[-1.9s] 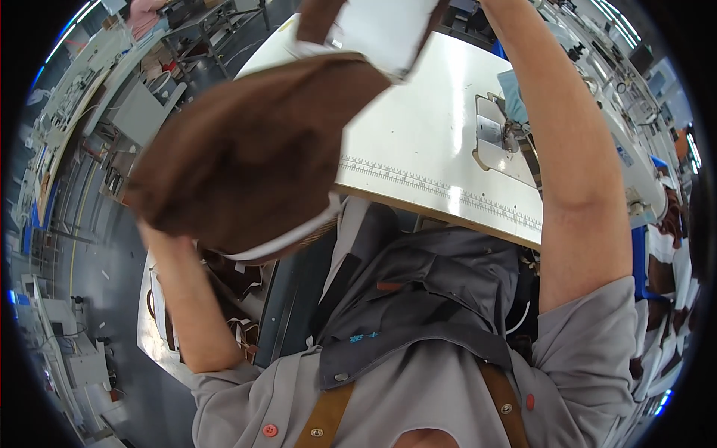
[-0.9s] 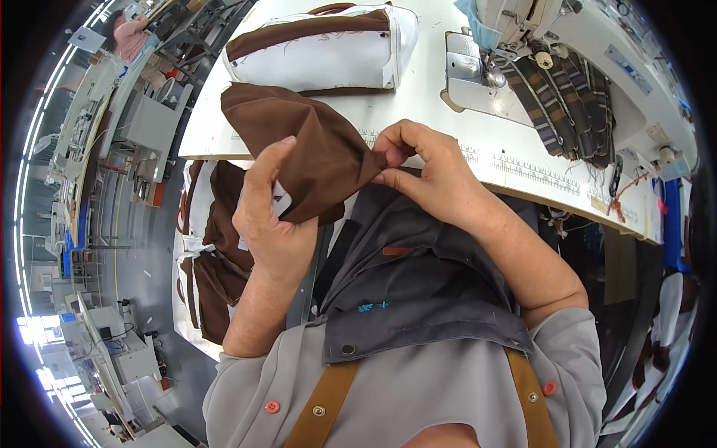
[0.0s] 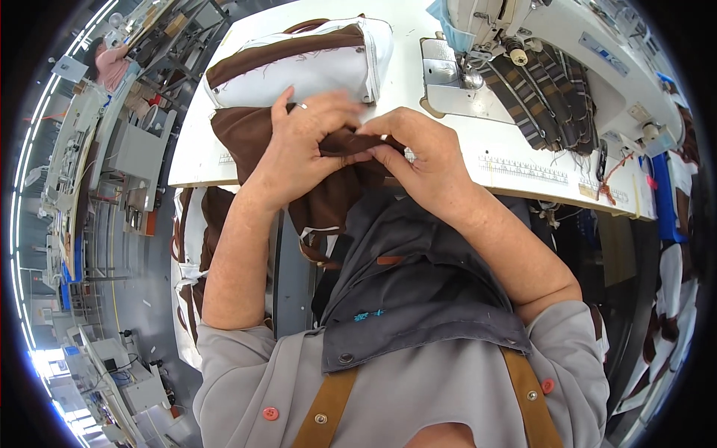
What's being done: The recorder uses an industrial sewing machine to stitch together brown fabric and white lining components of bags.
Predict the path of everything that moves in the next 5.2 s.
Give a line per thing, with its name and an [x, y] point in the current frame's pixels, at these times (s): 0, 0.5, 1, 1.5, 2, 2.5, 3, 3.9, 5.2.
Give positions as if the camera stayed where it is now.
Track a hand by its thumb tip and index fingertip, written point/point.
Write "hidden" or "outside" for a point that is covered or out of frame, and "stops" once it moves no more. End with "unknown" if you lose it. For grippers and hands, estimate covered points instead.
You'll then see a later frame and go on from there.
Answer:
white and brown bag shell with handles: [297, 65] [300, 67] [304, 55] [305, 50] [283, 56] [255, 68] [332, 44] [335, 35] [327, 27]
brown zippered bag lining: [308, 174] [310, 161] [323, 142] [324, 139] [315, 138] [341, 159] [405, 167] [411, 161] [402, 156]
left hand: [354, 152]/[356, 114] [321, 115]/[324, 108] [348, 87]/[347, 76] [350, 81]/[346, 71] [353, 86]/[389, 31] [355, 97]/[350, 99] [438, 96]/[435, 99] [438, 83]/[436, 86] [433, 72]/[431, 74]
right hand: [373, 149]/[369, 127] [366, 80]/[388, 67] [392, 70]/[381, 72] [381, 83]/[384, 77] [393, 92]/[393, 89] [403, 97]/[401, 95] [476, 110]/[468, 98] [481, 97]/[479, 93] [479, 88]/[474, 83]

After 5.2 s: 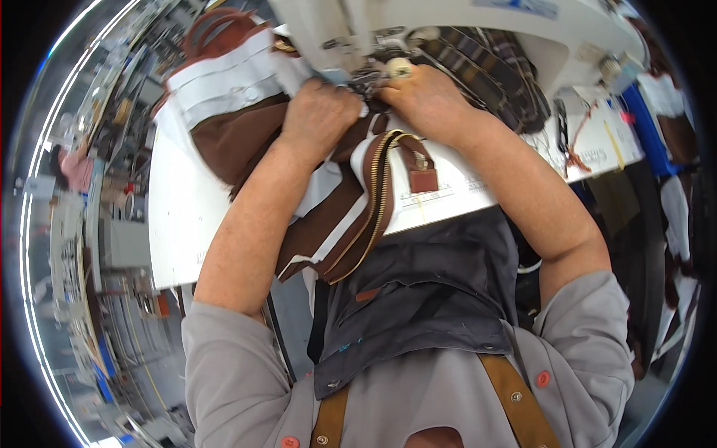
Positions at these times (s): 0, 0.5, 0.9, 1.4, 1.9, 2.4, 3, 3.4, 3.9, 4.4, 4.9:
white and brown bag shell with handles: [230, 103] [162, 288] [163, 396] [210, 369] hidden hidden hidden hidden hidden hidden hidden
brown zippered bag lining: [342, 207] [268, 334] [237, 394] [263, 385] hidden hidden hidden hidden hidden hidden hidden
white and brown bag shell with handles: hidden hidden hidden hidden [609, 340] [609, 340] [609, 340] [594, 339] hidden [211, 302] [280, 167]
left hand: [345, 108]/[344, 111] [267, 250]/[264, 260] [184, 378]/[175, 370] [228, 363]/[200, 377] [202, 271]/[170, 259] [379, 203]/[371, 161] [380, 211]/[378, 167] [365, 227]/[367, 193] [500, 310]/[539, 309] [278, 370]/[287, 371] [239, 162]/[223, 175]
right hand: [401, 104]/[394, 99] [416, 84]/[397, 78] [426, 74]/[407, 66] [429, 76]/[415, 70] [436, 111]/[439, 112] [667, 263]/[669, 262] [632, 323]/[639, 320] [617, 320]/[624, 320] unknown

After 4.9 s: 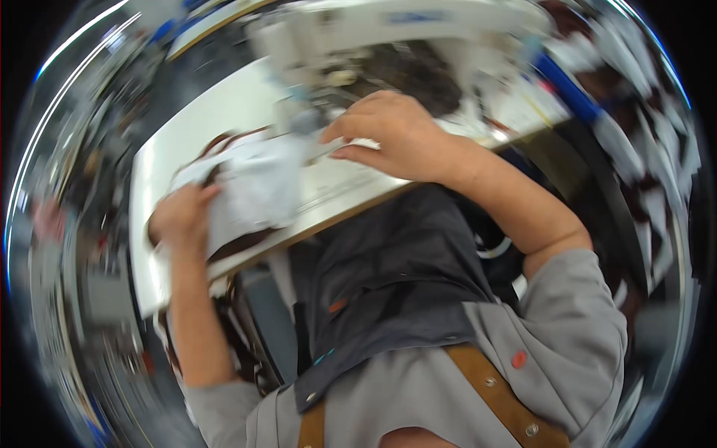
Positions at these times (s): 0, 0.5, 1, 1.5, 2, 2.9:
white and brown bag shell with handles: [241, 190] [189, 189] stops
brown zippered bag lining: [629, 306] [629, 306] [602, 319] [645, 245] [299, 253] [212, 305]
left hand: [207, 187]/[193, 201] [169, 149]/[147, 171] [183, 164]/[163, 168] [409, 271]/[392, 204] [224, 266]/[221, 209] [297, 277]/[248, 264]
right hand: [340, 156]/[331, 141] [598, 284]/[602, 282] [618, 322]/[622, 332] [557, 224]/[563, 231] [390, 175]/[383, 117] [257, 251]/[258, 232]

